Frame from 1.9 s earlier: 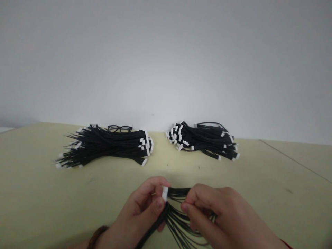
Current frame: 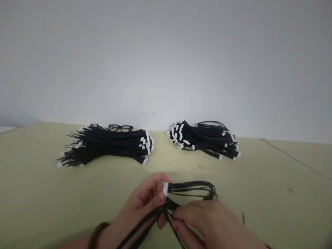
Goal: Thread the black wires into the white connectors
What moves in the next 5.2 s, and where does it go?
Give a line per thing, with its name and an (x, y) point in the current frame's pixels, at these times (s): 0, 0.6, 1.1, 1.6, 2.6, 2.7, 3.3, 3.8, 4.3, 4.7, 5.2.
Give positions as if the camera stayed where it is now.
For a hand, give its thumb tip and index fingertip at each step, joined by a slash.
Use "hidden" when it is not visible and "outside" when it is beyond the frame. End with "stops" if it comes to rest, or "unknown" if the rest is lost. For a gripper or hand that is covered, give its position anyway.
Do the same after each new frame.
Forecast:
black wire harness with white connector: (174, 204) (172, 204) (176, 206) (180, 208) (173, 210) (173, 210) (174, 212) (174, 204) (177, 206) (179, 208) (176, 208)
right hand: (179, 223)/(173, 237) (178, 219)/(169, 235) (204, 223)/(201, 242) (242, 149)/(237, 149) (188, 205)/(190, 221) (188, 204)/(191, 222) (191, 201)/(191, 218) (184, 224)/(184, 241) (206, 203)/(205, 215) (247, 136)/(239, 132) (201, 211)/(199, 226)

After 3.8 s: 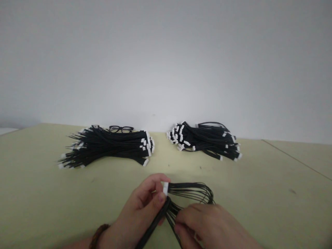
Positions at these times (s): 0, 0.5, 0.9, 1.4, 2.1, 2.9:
black wire harness with white connector: (174, 205) (177, 208) (179, 209) (177, 210) (175, 210) (177, 217)
left hand: (167, 192)/(170, 186) (166, 189)/(169, 184) (167, 190)/(169, 186) (166, 191)/(168, 185) (164, 193)/(167, 186) (165, 204)/(172, 199)
right hand: (185, 227)/(185, 244) (206, 204)/(206, 217) (247, 137)/(239, 133) (202, 213)/(200, 228) (200, 212)/(200, 227) (199, 211)/(195, 232)

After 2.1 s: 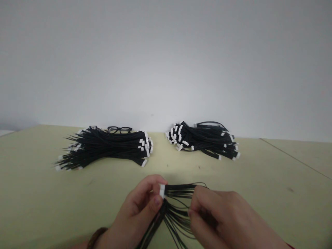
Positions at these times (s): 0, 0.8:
black wire harness with white connector: (174, 211) (175, 218)
left hand: (162, 194)/(166, 187) (164, 205)/(170, 199)
right hand: (199, 213)/(199, 227) (198, 211)/(194, 232)

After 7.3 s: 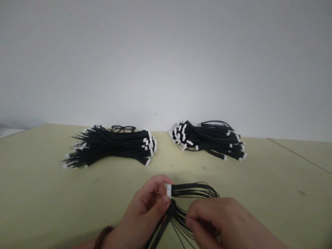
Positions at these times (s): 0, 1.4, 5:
black wire harness with white connector: (178, 210) (181, 215) (171, 192)
left hand: (172, 197)/(172, 189) (172, 203)/(175, 197) (162, 178)/(160, 169)
right hand: (200, 230)/(198, 244) (199, 217)/(203, 236) unknown

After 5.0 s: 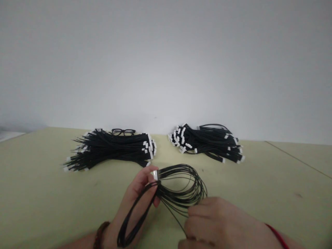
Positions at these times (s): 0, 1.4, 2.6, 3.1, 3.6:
black wire harness with white connector: (170, 194) (180, 208) (179, 216) (180, 223) (181, 218)
left hand: (161, 180)/(160, 171) (168, 201)/(175, 204) (172, 210)/(176, 204) (173, 216)/(179, 208) (171, 211)/(174, 206)

